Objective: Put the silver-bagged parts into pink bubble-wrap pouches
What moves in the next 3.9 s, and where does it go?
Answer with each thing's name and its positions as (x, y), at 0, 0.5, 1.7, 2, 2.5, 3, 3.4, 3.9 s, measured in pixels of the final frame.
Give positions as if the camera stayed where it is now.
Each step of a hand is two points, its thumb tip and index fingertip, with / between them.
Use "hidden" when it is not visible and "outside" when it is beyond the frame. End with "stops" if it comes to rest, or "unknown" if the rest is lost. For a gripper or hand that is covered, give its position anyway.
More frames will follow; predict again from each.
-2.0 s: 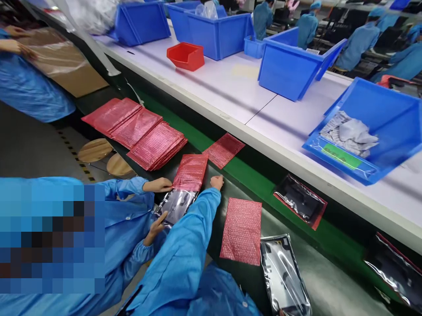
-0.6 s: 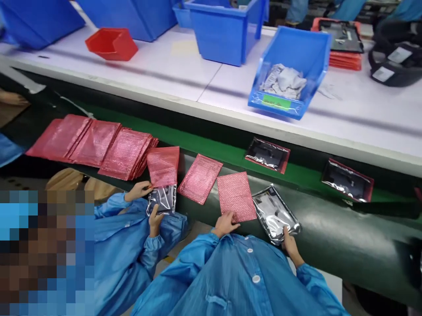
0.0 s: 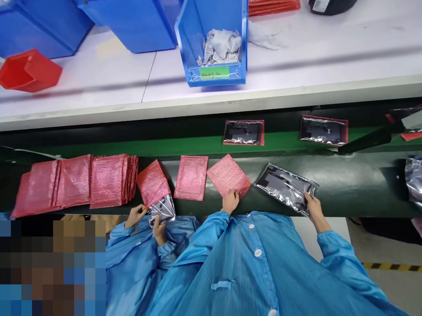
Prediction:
pink bubble-wrap pouch: (228, 176) (229, 175) (232, 172) (227, 167) (241, 165) (250, 178) (253, 201) (255, 208)
silver-bagged part: (286, 188) (268, 197) (268, 187) (256, 190) (255, 201) (256, 211) (262, 227) (265, 230)
left hand: (236, 195)/(236, 193) (241, 191)/(240, 186) (250, 196)/(249, 201) (235, 182)/(236, 180) (240, 180)/(237, 176) (234, 191)/(236, 196) (237, 212)/(234, 226) (243, 217)/(230, 233)
right hand: (302, 192)/(302, 197) (283, 192)/(283, 197) (276, 188)/(275, 191) (267, 194)/(266, 199) (263, 171)/(262, 172) (269, 194)/(268, 199) (276, 208)/(279, 217) (278, 211)/(284, 221)

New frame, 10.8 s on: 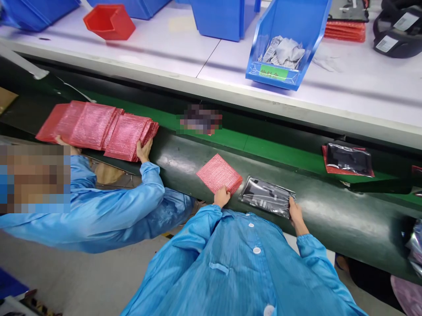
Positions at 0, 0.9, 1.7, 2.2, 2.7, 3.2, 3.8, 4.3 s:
pink bubble-wrap pouch: (220, 176) (216, 176) (225, 169) (224, 171) (236, 161) (247, 163) (253, 182) (251, 187)
silver-bagged part: hidden (254, 196) (260, 191) (253, 192) (244, 196) (246, 199) (249, 202) (249, 198)
left hand: (227, 193)/(228, 192) (227, 200)/(225, 198) (231, 195)/(231, 196) (234, 191)/(237, 196) (230, 182)/(232, 178) (231, 180)/(234, 183) (228, 210)/(228, 210) (230, 211)/(229, 217)

